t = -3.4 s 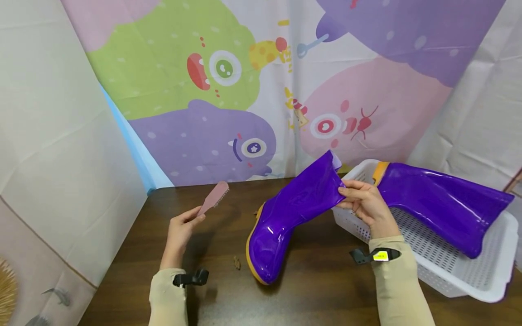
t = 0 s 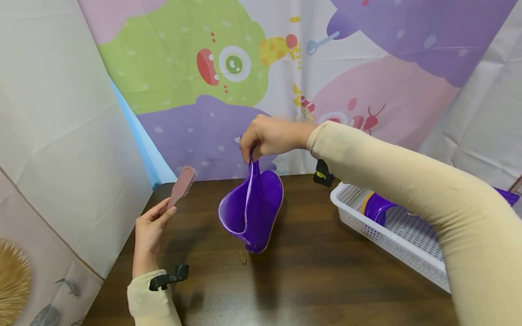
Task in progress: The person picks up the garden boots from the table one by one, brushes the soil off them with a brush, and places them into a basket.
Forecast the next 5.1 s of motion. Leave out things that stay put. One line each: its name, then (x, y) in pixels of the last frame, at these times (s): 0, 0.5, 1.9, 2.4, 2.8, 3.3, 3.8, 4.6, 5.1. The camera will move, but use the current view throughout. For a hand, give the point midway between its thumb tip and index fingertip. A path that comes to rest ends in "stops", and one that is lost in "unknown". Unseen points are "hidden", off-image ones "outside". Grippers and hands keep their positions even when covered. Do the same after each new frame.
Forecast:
purple rubber boot with yellow sole: (254, 206) (257, 226) (283, 234) (308, 236) (316, 238) (323, 237) (325, 235) stops
pink cleaning brush: (179, 189) (181, 189) (185, 190) (189, 190) (205, 189) (255, 201) (295, 231) (295, 239) (279, 242)
left hand: (176, 200) (177, 201) (181, 201) (185, 201) (198, 199) (242, 208) (277, 230) (275, 236) (260, 238)
right hand: (250, 162) (270, 180) (316, 193) (331, 197) (342, 199) (348, 199) (347, 196) (349, 185) (348, 186)

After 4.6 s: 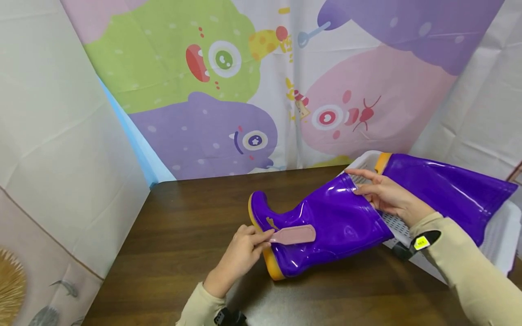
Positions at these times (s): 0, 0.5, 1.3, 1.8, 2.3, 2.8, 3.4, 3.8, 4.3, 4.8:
pink cleaning brush: (290, 236) (274, 239) (234, 223) (275, 249) (249, 236) (221, 220) (253, 219) (255, 229) (237, 239) (237, 215)
left hand: (269, 233) (254, 236) (219, 224) (255, 241) (233, 232) (210, 223) (239, 224) (241, 234) (221, 237) (223, 219)

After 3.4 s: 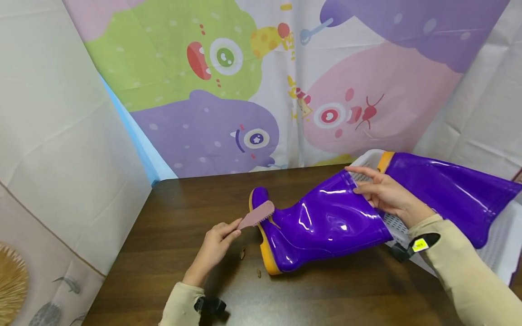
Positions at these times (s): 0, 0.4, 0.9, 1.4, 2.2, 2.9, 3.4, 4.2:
purple rubber boot with yellow sole: (318, 224) (320, 224) (319, 224) (319, 223) (320, 223) (319, 224) (319, 223) (298, 217)
pink cleaning brush: (254, 217) (256, 228) (238, 238) (238, 213) (268, 229) (237, 225) (201, 217) (182, 211)
left hand: (239, 223) (242, 233) (222, 236) (224, 217) (254, 233) (225, 231) (193, 226) (179, 224)
right hand: (343, 179) (345, 179) (342, 179) (342, 179) (344, 179) (343, 179) (342, 179) (309, 164)

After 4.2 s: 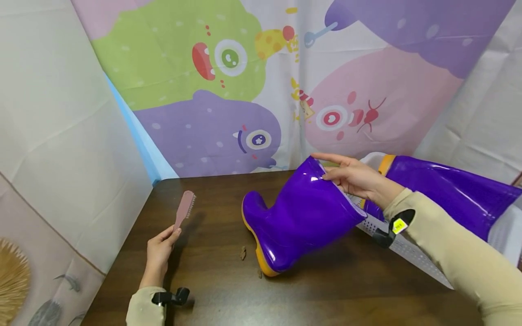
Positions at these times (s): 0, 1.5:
purple rubber boot with yellow sole: (300, 217) (269, 193)
right hand: (312, 165) (269, 141)

